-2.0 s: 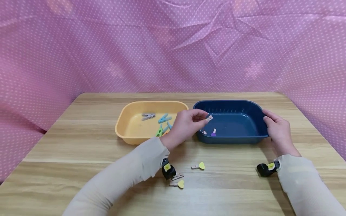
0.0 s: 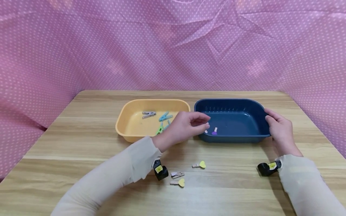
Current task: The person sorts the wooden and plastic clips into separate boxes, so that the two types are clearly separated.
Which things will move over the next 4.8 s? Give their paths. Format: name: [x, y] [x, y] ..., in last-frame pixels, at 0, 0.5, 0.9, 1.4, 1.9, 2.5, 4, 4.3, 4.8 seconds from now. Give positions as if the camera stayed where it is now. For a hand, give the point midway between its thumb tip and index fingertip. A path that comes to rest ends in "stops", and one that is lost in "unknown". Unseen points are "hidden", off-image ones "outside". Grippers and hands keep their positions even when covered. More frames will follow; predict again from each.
wooden clip with yellow heart: [200, 165] [200, 165] [200, 165] [200, 165] [201, 165] [202, 167] [204, 165] [203, 157] [203, 149]
left hand: [207, 123] [206, 137] [205, 145] [204, 155] [203, 163] [203, 167] [204, 162] [203, 155] [203, 148]

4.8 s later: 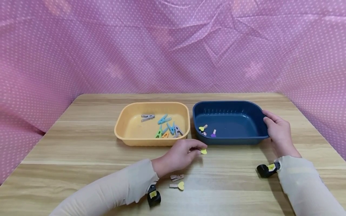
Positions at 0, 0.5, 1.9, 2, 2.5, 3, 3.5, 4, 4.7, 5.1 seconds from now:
wooden clip with yellow heart: [202, 151] [203, 143] [213, 121] [214, 120] [216, 115] [214, 122] stops
left hand: [201, 150] [202, 141] [212, 120] [213, 119] [214, 114] [209, 110] [208, 115] [206, 120] [194, 128] [188, 137]

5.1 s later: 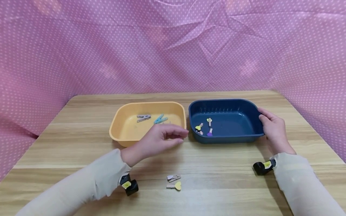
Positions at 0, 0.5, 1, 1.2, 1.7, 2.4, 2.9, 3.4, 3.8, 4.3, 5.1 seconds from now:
wooden clip with pale pink heart: [174, 178] [174, 178] [174, 178] [174, 178] [174, 178] [174, 176] [173, 176] [173, 176] [174, 173] [178, 168] [189, 152]
left hand: [184, 137] [176, 151] [172, 165] [172, 169] [172, 174] [173, 174] [173, 172] [172, 171] [173, 168] [176, 163] [185, 147]

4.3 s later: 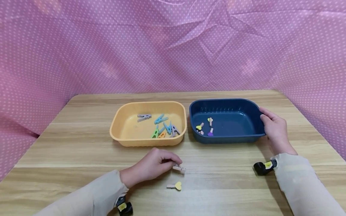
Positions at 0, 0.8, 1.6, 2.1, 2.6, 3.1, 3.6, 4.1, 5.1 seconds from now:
wooden clip with pale pink heart: [179, 169] [190, 152] [196, 133] [202, 122] [205, 115] [205, 120] [206, 132] stops
left hand: [177, 163] [186, 148] [191, 129] [196, 119] [200, 112] [203, 108] [200, 110] [201, 114] [189, 127]

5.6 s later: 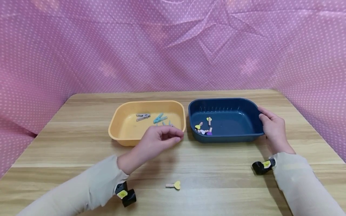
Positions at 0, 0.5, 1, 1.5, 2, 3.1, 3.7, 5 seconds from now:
wooden clip with yellow heart: [174, 185] [174, 185] [174, 185] [174, 185] [175, 185] [174, 179] [176, 176] [184, 150]
left hand: [180, 137] [176, 156] [177, 169] [176, 175] [176, 179] [175, 178] [176, 176] [182, 149]

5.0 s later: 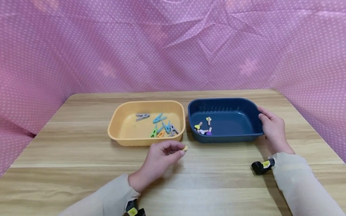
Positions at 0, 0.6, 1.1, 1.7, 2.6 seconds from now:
wooden clip with yellow heart: [184, 149] [190, 134] [194, 124] [202, 114] [209, 102]
left hand: [182, 148] [187, 134] [192, 125] [200, 115] [206, 103]

